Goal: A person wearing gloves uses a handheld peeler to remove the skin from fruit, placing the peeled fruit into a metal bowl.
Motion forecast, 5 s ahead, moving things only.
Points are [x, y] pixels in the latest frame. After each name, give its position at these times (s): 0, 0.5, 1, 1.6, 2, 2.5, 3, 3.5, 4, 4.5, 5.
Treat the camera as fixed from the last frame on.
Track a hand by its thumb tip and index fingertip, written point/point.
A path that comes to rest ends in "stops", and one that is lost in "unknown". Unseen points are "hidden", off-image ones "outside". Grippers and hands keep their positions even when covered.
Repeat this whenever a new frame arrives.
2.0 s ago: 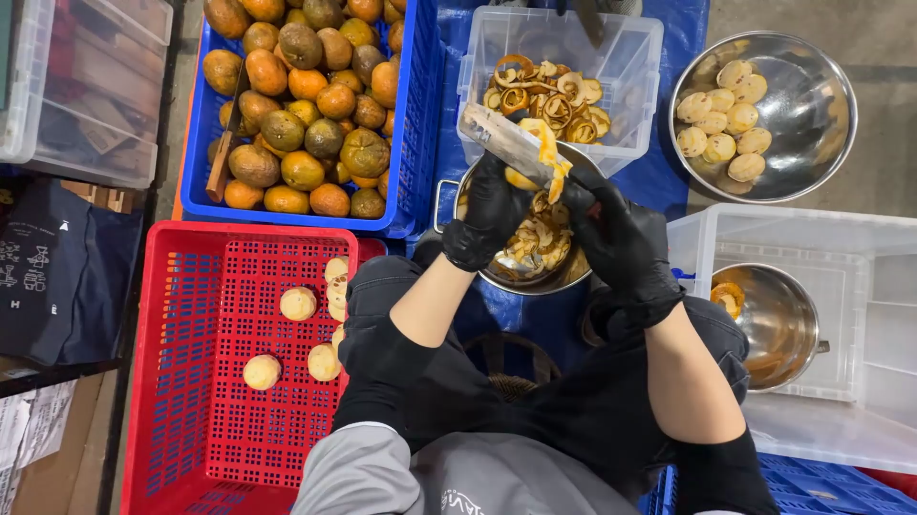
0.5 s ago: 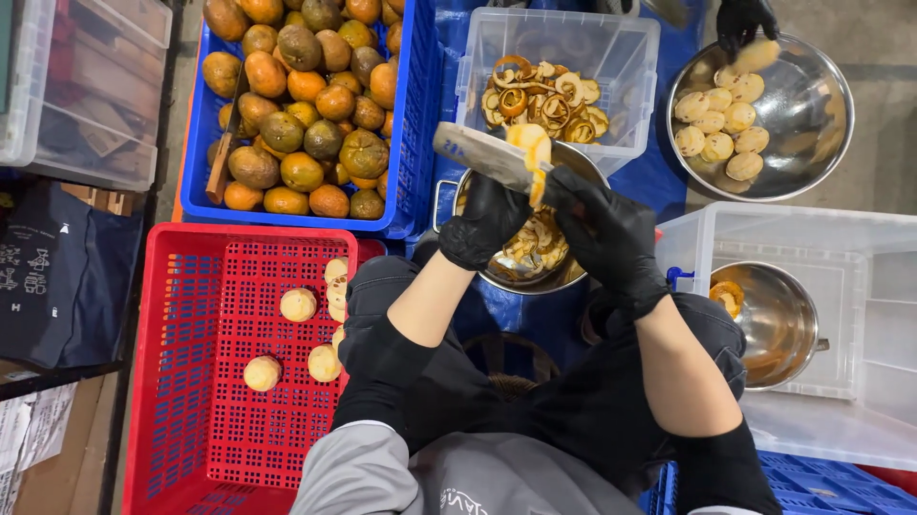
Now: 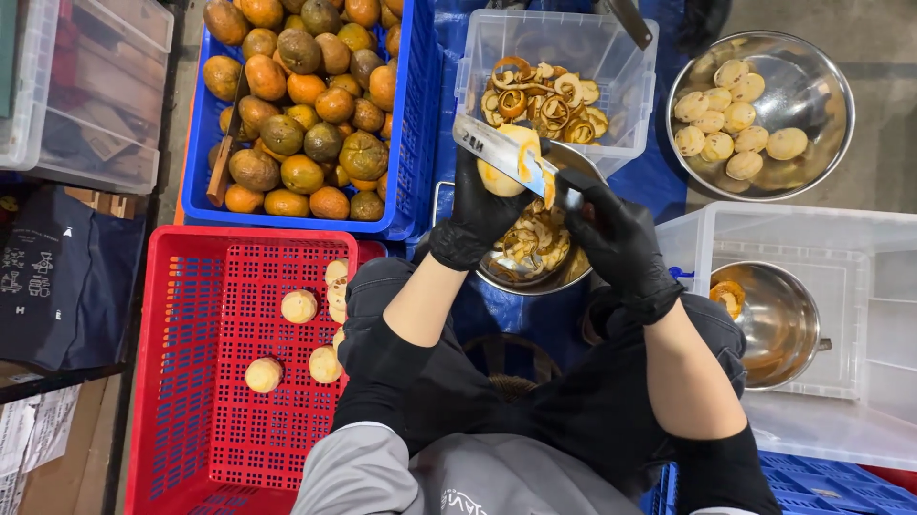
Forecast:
left hand: [477, 139]/[521, 124] [526, 157]/[548, 152] [487, 117]/[518, 126] [502, 146]/[520, 128] [505, 154]/[516, 134] [501, 146]/[534, 120] [489, 129]/[522, 121] [490, 137]/[503, 128] [482, 138]/[519, 119] [488, 140]/[520, 131] [480, 130]/[510, 125]
right hand: [563, 215]/[572, 189] [579, 194]/[584, 135] [569, 211]/[574, 166] [550, 208]/[555, 191] [560, 207]/[571, 198] [566, 207]/[573, 193] [572, 199]/[574, 185] [556, 207]/[562, 192] [561, 207]/[569, 186] [571, 202]/[580, 175] [555, 214]/[567, 190]

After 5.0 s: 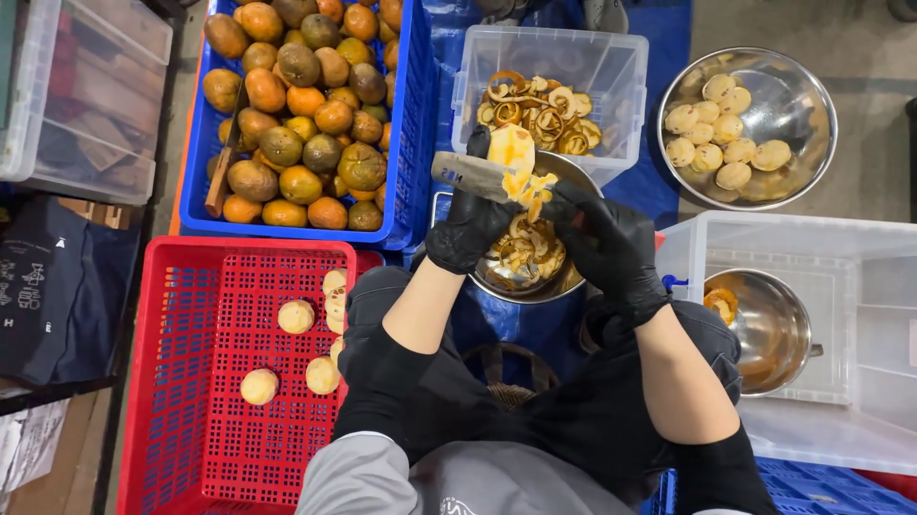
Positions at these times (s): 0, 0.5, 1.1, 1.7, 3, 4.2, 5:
left hand: [479, 143]/[508, 138] [488, 148]/[516, 125] [488, 149]/[506, 134] [491, 146]/[503, 127] [486, 121]/[504, 125] [517, 155]/[508, 130] [499, 135]/[504, 119]
right hand: [553, 225]/[565, 201] [558, 220]/[570, 209] [553, 213]/[564, 204] [564, 217]/[570, 196] [553, 199]/[559, 164] [550, 202]/[553, 170] [554, 223]/[558, 193]

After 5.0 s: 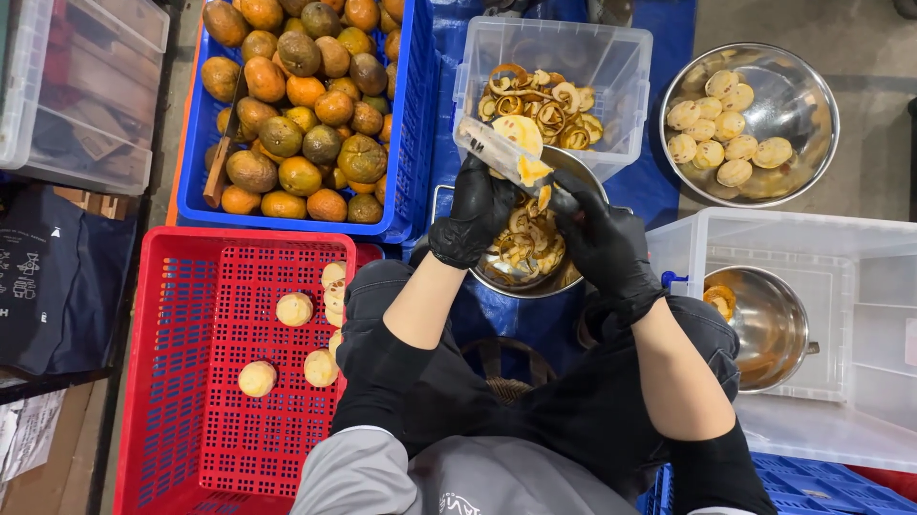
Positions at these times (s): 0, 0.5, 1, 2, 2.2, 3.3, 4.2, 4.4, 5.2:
large bumpy orange-green fruit: [362, 159] [362, 159] [362, 159] [362, 159] [362, 159] [362, 159] [362, 159] [358, 148] [550, 137]
left hand: [502, 129]/[507, 113] [509, 142]/[511, 124] [505, 133]/[522, 126] [516, 153]/[497, 112] [532, 160]/[513, 129] [310, 280]/[298, 272] [378, 144]/[370, 137] [385, 142]/[365, 143] [460, 116]/[503, 109]
right hand: [557, 219]/[561, 189] [568, 212]/[573, 191] [590, 193]/[592, 153] [551, 207]/[554, 186] [565, 187]/[574, 152] [586, 192]/[585, 159] [560, 206]/[560, 180] [559, 219]/[570, 156] [599, 191]/[585, 162]

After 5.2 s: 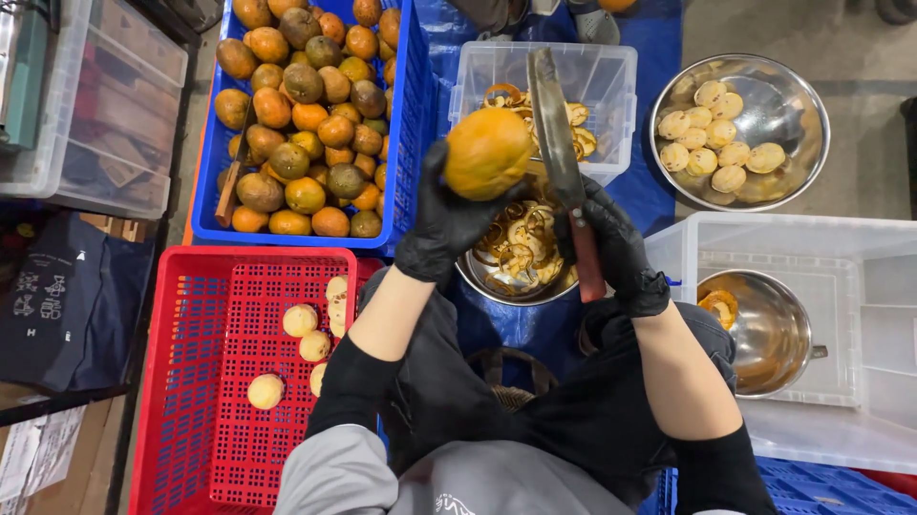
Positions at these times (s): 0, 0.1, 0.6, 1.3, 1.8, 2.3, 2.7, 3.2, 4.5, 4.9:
large bumpy orange-green fruit: [489, 153] [511, 147] [498, 150] [492, 153] [495, 154] [498, 162] [518, 178] [524, 186] [481, 147] [470, 144]
left hand: [443, 137]/[485, 129] [470, 128]/[512, 123] [469, 133]/[512, 136] [457, 125]/[498, 128] [460, 122]/[501, 123] [466, 132]/[503, 132] [486, 143]/[525, 149] [492, 153]/[536, 163] [455, 146]/[484, 134] [437, 139]/[466, 124]
right hand: [582, 202]/[569, 175] [594, 203]/[583, 175] [551, 225]/[557, 204] [553, 229]/[566, 187] [568, 224]/[583, 179] [569, 220]/[580, 174] [563, 210]/[567, 166] [594, 177]/[590, 145] [539, 221]/[542, 200] [545, 216]/[552, 202]

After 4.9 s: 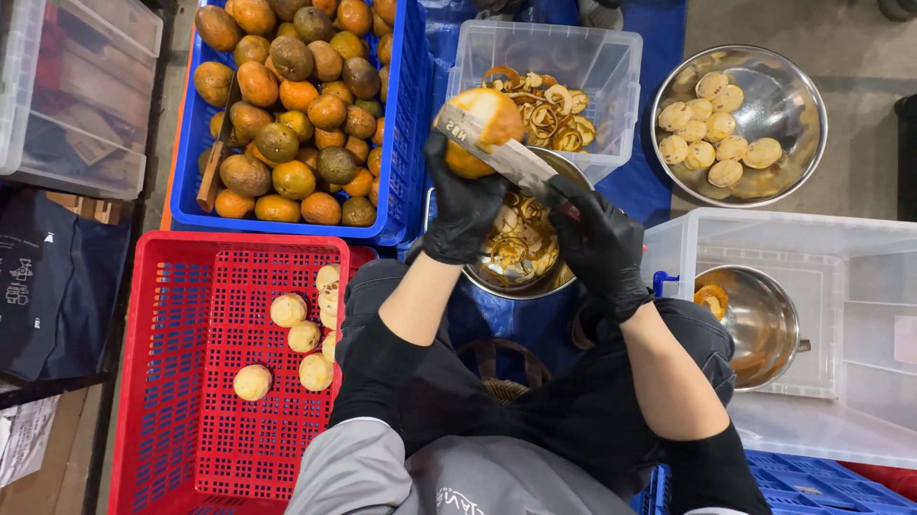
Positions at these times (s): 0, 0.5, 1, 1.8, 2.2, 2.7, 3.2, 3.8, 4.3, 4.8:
large bumpy orange-green fruit: [480, 133] [482, 138] [502, 137] [498, 148] [481, 125] [480, 135] [481, 128] [475, 132] [491, 148] [477, 128]
left hand: [439, 124]/[470, 109] [443, 135]/[476, 115] [475, 128]/[502, 116] [469, 140]/[498, 122] [449, 133]/[476, 119] [430, 135]/[447, 127] [432, 138]/[469, 119] [430, 133]/[462, 109] [421, 128]/[448, 116] [439, 118]/[459, 114]
right hand: [551, 210]/[560, 196] [554, 200]/[564, 196] [569, 205]/[572, 175] [574, 212]/[578, 189] [572, 210]/[577, 182] [565, 212]/[571, 184] [567, 214]/[574, 187] [568, 214]/[575, 186] [572, 216]/[577, 192] [567, 210]/[576, 186]

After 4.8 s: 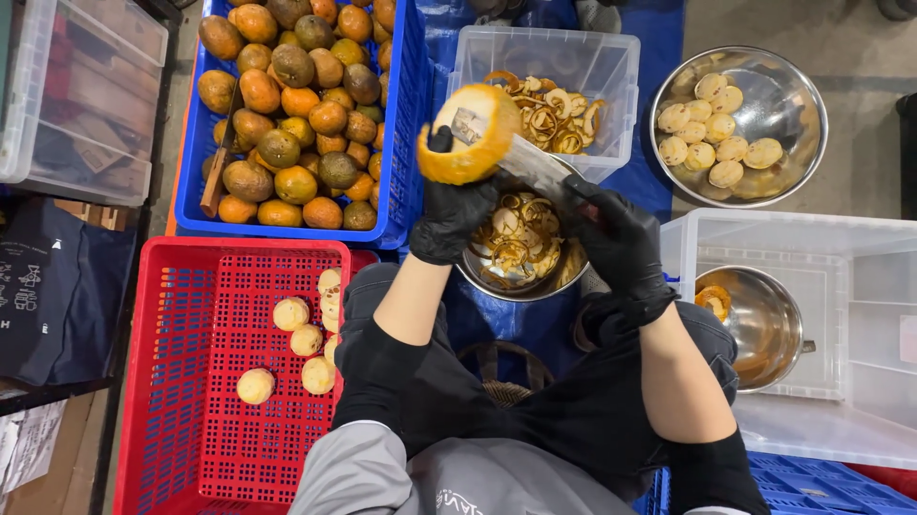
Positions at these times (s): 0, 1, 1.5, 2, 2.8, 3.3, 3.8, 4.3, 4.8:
large bumpy orange-green fruit: [476, 130] [483, 131] [497, 146] [501, 146] [508, 160] [522, 191] [496, 158] [498, 159] [495, 147]
left hand: [437, 121]/[458, 117] [442, 176]/[460, 160] [466, 137]/[495, 119] [482, 133]/[522, 121] [502, 154]/[529, 139] [528, 191]/[516, 132] [460, 139]/[498, 131] [467, 134]/[503, 135] [457, 144]/[491, 132]
right hand: [566, 211]/[574, 187] [561, 208]/[571, 191] [578, 210]/[578, 187] [575, 209]/[580, 187] [586, 218]/[589, 180] [637, 170]/[645, 124] [595, 236]/[605, 217] [574, 221]/[567, 203] [561, 224]/[553, 207]

